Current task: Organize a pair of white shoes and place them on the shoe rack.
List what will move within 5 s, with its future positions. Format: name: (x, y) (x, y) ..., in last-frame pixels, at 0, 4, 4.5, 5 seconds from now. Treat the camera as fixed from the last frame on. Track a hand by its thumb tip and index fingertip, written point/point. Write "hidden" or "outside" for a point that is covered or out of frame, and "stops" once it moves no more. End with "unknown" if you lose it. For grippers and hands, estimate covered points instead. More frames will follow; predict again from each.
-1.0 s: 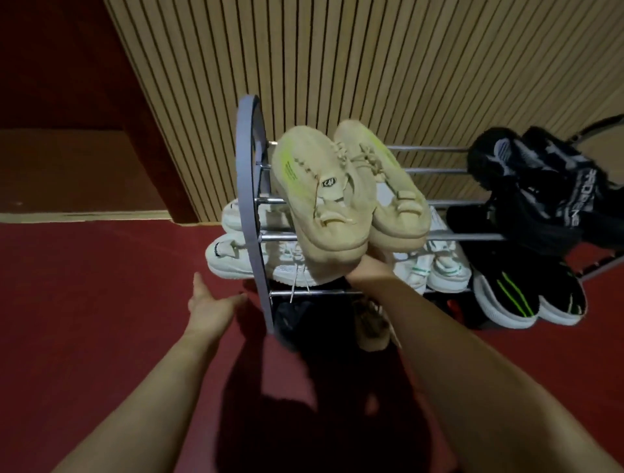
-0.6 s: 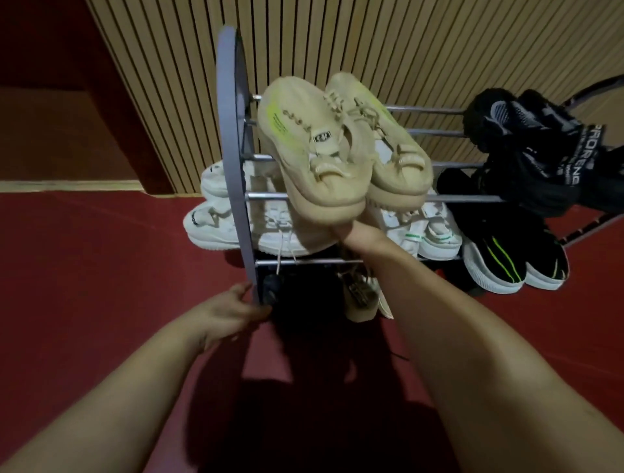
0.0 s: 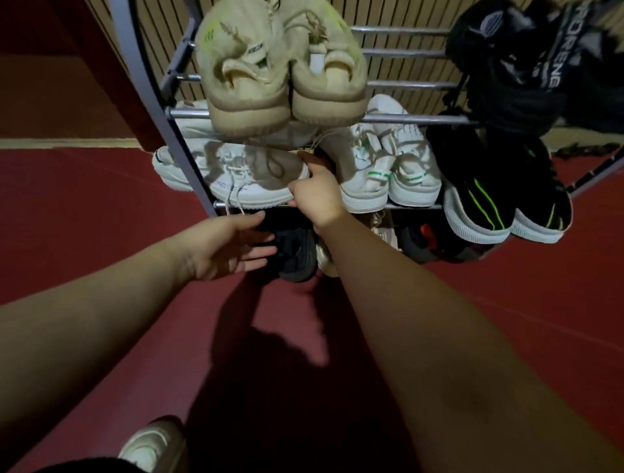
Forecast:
white lace-up sneaker: (234, 176) (124, 136) (98, 204) (89, 278)
white lace-up sneaker: (216, 132) hidden (256, 163) (280, 216)
left hand: (268, 218)/(277, 225) (125, 169)/(98, 124) (101, 239)/(80, 187) (87, 334)/(94, 275)

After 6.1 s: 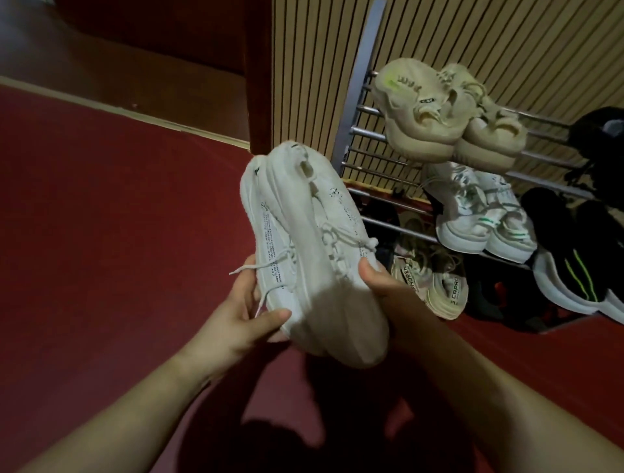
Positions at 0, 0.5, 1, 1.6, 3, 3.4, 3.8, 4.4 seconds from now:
white lace-up sneaker: (273, 258) (307, 297) hidden hidden (343, 360) (416, 271) (411, 250) (405, 238)
white lace-up sneaker: (327, 254) (321, 268) (289, 345) (286, 304) (365, 251) (388, 239) (368, 225) (364, 207)
left hand: (296, 317)/(285, 258) (181, 220)/(174, 218) (269, 321)/(292, 297) (274, 320)/(275, 305) (360, 330)/(355, 245) (372, 278)/(364, 241) (358, 244)/(345, 225) (367, 261)/(347, 200)
right hand: (350, 264)/(331, 250) (349, 293)/(357, 234) (335, 310)/(322, 241) (342, 273)/(359, 183) (375, 278)/(353, 267) (432, 278)/(431, 263) (436, 251)/(423, 244) (407, 268)/(435, 232)

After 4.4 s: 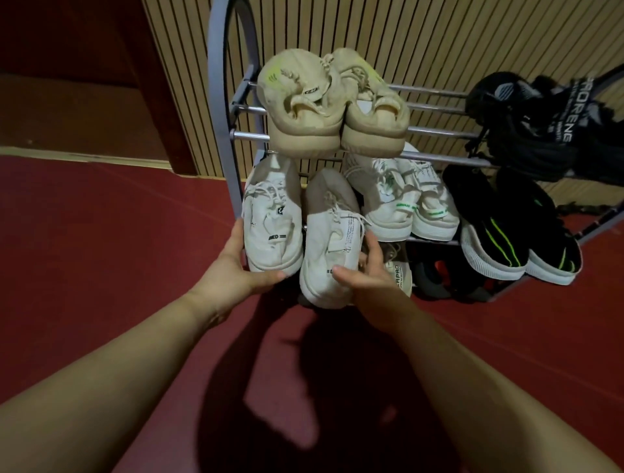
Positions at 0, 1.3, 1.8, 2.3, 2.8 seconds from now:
white lace-up sneaker: (330, 239) (326, 207) stops
white lace-up sneaker: (272, 216) (277, 192) (278, 197) stops
left hand: (285, 274)/(253, 211) (291, 237)/(251, 190) (332, 256)/(287, 186) (488, 240)/(447, 171) (493, 212)/(446, 165)
right hand: (326, 273)/(357, 227) (311, 258)/(357, 196) (354, 262)/(392, 211) (451, 242)/(476, 193) (495, 218)/(508, 187)

